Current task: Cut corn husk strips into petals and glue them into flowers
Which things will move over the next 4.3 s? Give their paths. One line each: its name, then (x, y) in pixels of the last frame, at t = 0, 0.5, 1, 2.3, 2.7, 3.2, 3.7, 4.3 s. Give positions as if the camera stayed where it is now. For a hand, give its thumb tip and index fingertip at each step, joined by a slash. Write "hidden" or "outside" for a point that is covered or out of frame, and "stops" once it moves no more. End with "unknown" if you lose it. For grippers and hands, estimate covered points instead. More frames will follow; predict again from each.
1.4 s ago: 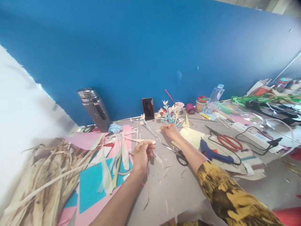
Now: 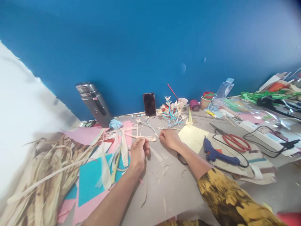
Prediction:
left hand: (147, 139)/(147, 142) (146, 143)/(145, 140) (156, 147)/(161, 143) (145, 138)/(144, 142) (149, 144)/(151, 145) (153, 144)/(153, 149) (146, 139)/(147, 145) (146, 138)/(146, 144)
right hand: (162, 136)/(161, 138) (163, 130)/(161, 130) (156, 137)/(155, 137) (159, 151)/(160, 150) (156, 142)/(157, 144) (156, 144)/(157, 148) (163, 132)/(159, 129) (162, 134)/(157, 128)

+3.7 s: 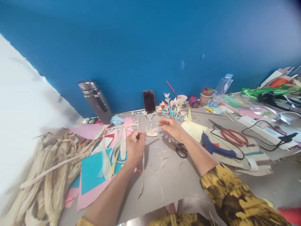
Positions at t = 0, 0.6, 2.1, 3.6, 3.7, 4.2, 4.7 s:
black-handled scissors: (178, 149) (178, 149) (183, 150) (185, 152) (186, 154) (185, 158) (190, 140)
long thin corn husk strip: (143, 166) (144, 165) (144, 174) stops
small corn husk petal piece: hidden hidden hidden (160, 139) (160, 139) (162, 139) (171, 140)
left hand: (145, 133)/(146, 139) (145, 132)/(145, 138) (154, 138)/(153, 142) (159, 153)/(160, 152) (156, 148)/(157, 150) (158, 140)/(161, 142) (172, 144)/(167, 141)
right hand: (161, 127)/(158, 125) (160, 129)/(156, 123) (184, 160)/(178, 158) (179, 159)/(190, 163) (180, 160)/(191, 165) (179, 165)/(193, 168) (182, 153)/(180, 145)

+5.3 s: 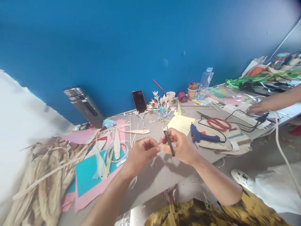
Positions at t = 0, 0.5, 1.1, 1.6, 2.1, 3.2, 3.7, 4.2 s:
black-handled scissors: (168, 140) (180, 134) (188, 137) (183, 137) (183, 142) (182, 153) (180, 169) (181, 171)
small corn husk petal piece: (160, 147) (168, 153) (174, 150) (175, 147) (175, 154) (166, 154) (164, 156) (164, 157)
left hand: (162, 148)/(157, 151) (167, 154)/(164, 158) (170, 152)/(168, 158) (166, 153)/(175, 152) (175, 155)/(173, 162) (162, 152)/(161, 157) (162, 154)/(161, 158) (163, 156)/(161, 158)
right hand: (162, 147)/(163, 141) (173, 145)/(172, 143) (179, 147)/(180, 141) (177, 147)/(176, 145) (174, 155)/(174, 150) (183, 166)/(177, 164) (182, 188)/(183, 188) (183, 191)/(189, 192)

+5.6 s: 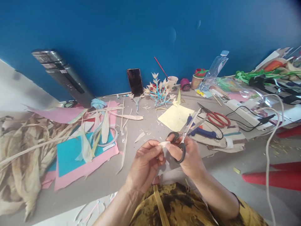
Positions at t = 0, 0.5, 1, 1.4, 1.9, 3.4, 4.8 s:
black-handled scissors: (181, 140) (177, 139) (164, 156) (164, 155) (164, 157) (166, 161) (165, 165)
small corn husk petal piece: (164, 145) (158, 142) (156, 135) (156, 136) (155, 139) (154, 143) (151, 144)
left hand: (160, 145)/(159, 149) (159, 146)/(156, 152) (155, 139)/(156, 149) (156, 140)/(155, 149) (154, 143)/(153, 149) (153, 145)/(152, 152) (152, 146)/(150, 152)
right hand: (166, 145)/(168, 142) (166, 150)/(164, 149) (159, 168)/(164, 175) (158, 167)/(165, 174) (157, 174)/(166, 176) (162, 178)/(169, 183) (157, 181)/(175, 185)

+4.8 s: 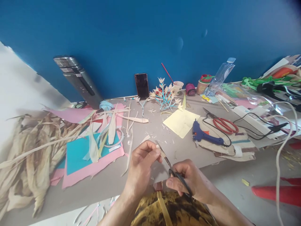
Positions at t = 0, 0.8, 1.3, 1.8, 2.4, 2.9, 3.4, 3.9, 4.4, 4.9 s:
black-handled scissors: (172, 169) (172, 168) (172, 169) (183, 159) (185, 152) (176, 166) (172, 171) stops
small corn husk petal piece: (158, 148) (160, 150) (160, 151) (165, 155) (166, 153) (163, 155) (162, 156) (160, 157) (161, 154) (162, 154)
left hand: (159, 149)/(157, 155) (161, 150)/(158, 158) (161, 151)/(158, 158) (164, 152)/(161, 158) (168, 155)/(165, 162) (165, 158)/(161, 163) (163, 159)/(161, 163) (163, 159)/(160, 163) stops
right hand: (163, 186)/(181, 191) (170, 185)/(180, 195) (168, 189)/(183, 195) (174, 171)/(173, 174) (167, 159)/(171, 155) (175, 180)/(175, 186) (169, 187)/(177, 197) (169, 185)/(178, 196) (172, 186)/(176, 198) (169, 184)/(178, 196)

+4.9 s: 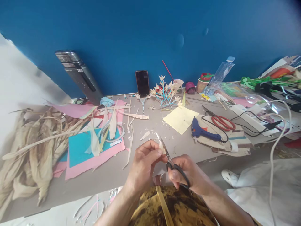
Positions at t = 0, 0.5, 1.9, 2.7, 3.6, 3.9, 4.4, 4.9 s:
black-handled scissors: (170, 163) (185, 149) (172, 170) (174, 170) (192, 152) (191, 151) (191, 148) (174, 159)
small corn husk petal piece: (162, 148) (165, 149) (159, 147) (161, 148) (171, 154) (170, 155) (172, 159) (165, 139)
left hand: (163, 150)/(159, 155) (166, 150)/(163, 156) (160, 146)/(156, 151) (162, 148)/(158, 152) (164, 149)/(167, 156) (168, 154)/(165, 159) (169, 158)/(166, 163) (165, 142)/(162, 150)
right hand: (169, 174)/(176, 187) (170, 156)/(170, 153) (166, 184)/(174, 190) (170, 186)/(176, 193) (174, 159)/(176, 155) (175, 157)/(176, 154) (175, 157)/(176, 154) (168, 168)/(170, 176)

